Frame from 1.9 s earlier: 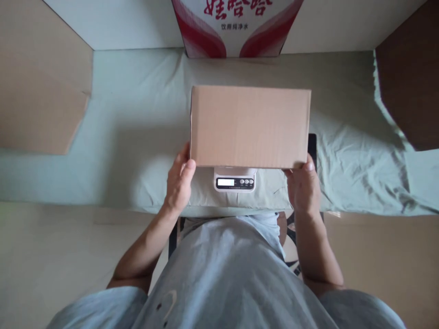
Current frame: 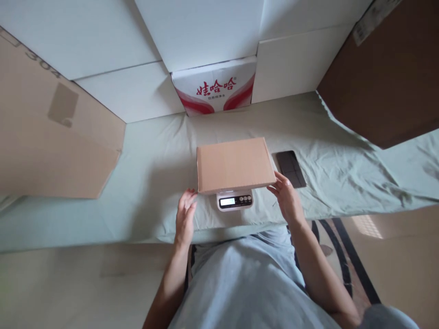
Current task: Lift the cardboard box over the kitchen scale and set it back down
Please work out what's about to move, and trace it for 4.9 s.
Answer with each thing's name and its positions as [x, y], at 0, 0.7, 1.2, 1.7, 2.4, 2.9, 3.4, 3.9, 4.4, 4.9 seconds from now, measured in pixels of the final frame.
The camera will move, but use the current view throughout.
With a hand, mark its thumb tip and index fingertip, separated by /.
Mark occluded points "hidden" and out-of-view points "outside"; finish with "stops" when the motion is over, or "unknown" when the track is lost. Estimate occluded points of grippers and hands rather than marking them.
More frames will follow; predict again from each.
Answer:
small brown cardboard box: [235, 165] [235, 165] [234, 133] [229, 139] [230, 138] [238, 154] [237, 165] [237, 156] [238, 152] [230, 132]
left hand: [194, 202]/[190, 190] [191, 191]/[190, 180] [196, 156]/[193, 146] [200, 150]/[199, 146] [199, 148]/[202, 145] [200, 173]/[198, 161] [199, 183]/[199, 173] [190, 183]/[191, 171] [196, 180]/[198, 169] unknown

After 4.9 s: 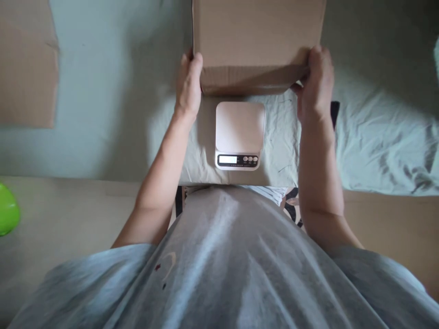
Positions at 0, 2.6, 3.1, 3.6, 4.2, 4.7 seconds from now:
small brown cardboard box: [256, 41] [263, 94] [269, 35] [256, 43] [256, 40] [271, 49]
right hand: [317, 45]/[306, 49] [334, 131]/[306, 117] [338, 44]/[325, 46] [319, 55]/[297, 60] [323, 56]/[295, 63] [347, 99]/[314, 93]

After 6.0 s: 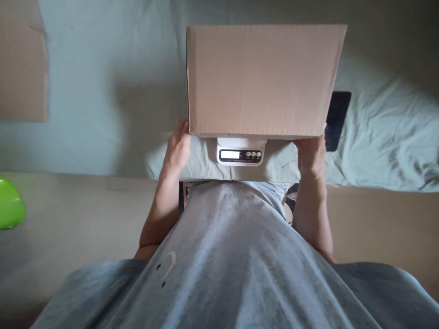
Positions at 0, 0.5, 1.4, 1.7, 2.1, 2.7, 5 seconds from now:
small brown cardboard box: [263, 81] [262, 82] [258, 33] [257, 27] [259, 24] [259, 80] [255, 24]
left hand: [189, 122]/[197, 119] [183, 124]/[191, 109] [188, 53]/[195, 48] [186, 75]/[188, 74] [195, 59]/[194, 51] [200, 139]/[194, 112] [178, 60]/[185, 52]
right hand: [320, 130]/[308, 116] [341, 127]/[312, 113] [325, 55]/[300, 62] [320, 72]/[302, 75] [322, 45]/[307, 52] unknown

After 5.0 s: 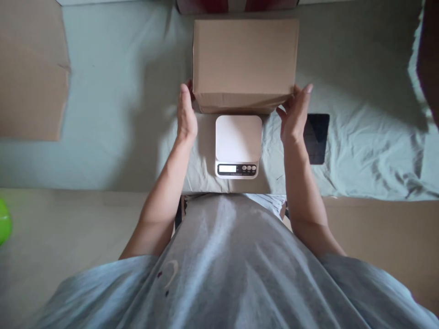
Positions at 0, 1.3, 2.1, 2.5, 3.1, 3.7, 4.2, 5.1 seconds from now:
small brown cardboard box: [244, 64] [244, 64] [252, 110] [253, 116] [251, 117] [262, 49] [247, 68] [260, 78]
left hand: [181, 90]/[187, 82] [189, 102]/[189, 89] [185, 133]/[205, 119] [183, 140]/[199, 124] [184, 146]/[193, 133] [187, 98]/[196, 74] unknown
right hand: [309, 87]/[285, 84] [300, 101]/[291, 90] [322, 133]/[291, 120] [335, 140]/[303, 119] [320, 145]/[300, 128] [335, 94]/[310, 78] [310, 92]/[288, 86] [335, 122]/[306, 106]

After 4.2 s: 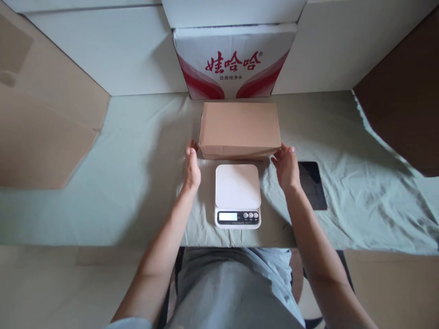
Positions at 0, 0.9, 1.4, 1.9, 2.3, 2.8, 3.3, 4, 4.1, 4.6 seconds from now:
small brown cardboard box: [240, 130] [251, 139] [248, 165] [248, 165] [248, 157] [242, 128] [241, 130] [248, 133] [249, 143] [247, 161]
right hand: [294, 146]/[275, 141] [322, 173]/[293, 159] [320, 196]/[291, 178] [302, 188]/[280, 176] [326, 195]/[293, 172] [296, 147]/[273, 137] [297, 149]/[276, 145] [322, 172]/[287, 158] [327, 188]/[292, 166] [317, 199]/[289, 177]

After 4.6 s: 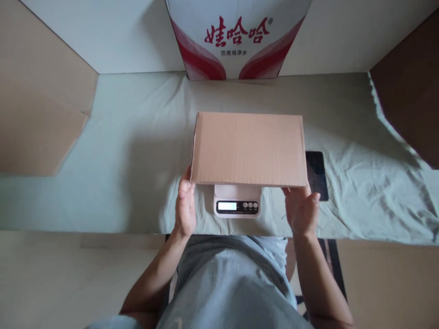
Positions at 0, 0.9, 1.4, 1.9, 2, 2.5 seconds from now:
small brown cardboard box: [249, 149] [250, 149] [255, 132] [248, 107] [243, 112] [239, 115]
left hand: [179, 190]/[197, 174] [167, 188]/[189, 174] [175, 202]/[188, 173] [190, 148]/[197, 128] [190, 150]/[197, 133] [197, 152]/[192, 143]
right hand: [322, 190]/[293, 167] [317, 187]/[296, 171] [324, 198]/[301, 173] [300, 146]/[285, 130] [293, 149]/[278, 133] [297, 153]/[292, 142]

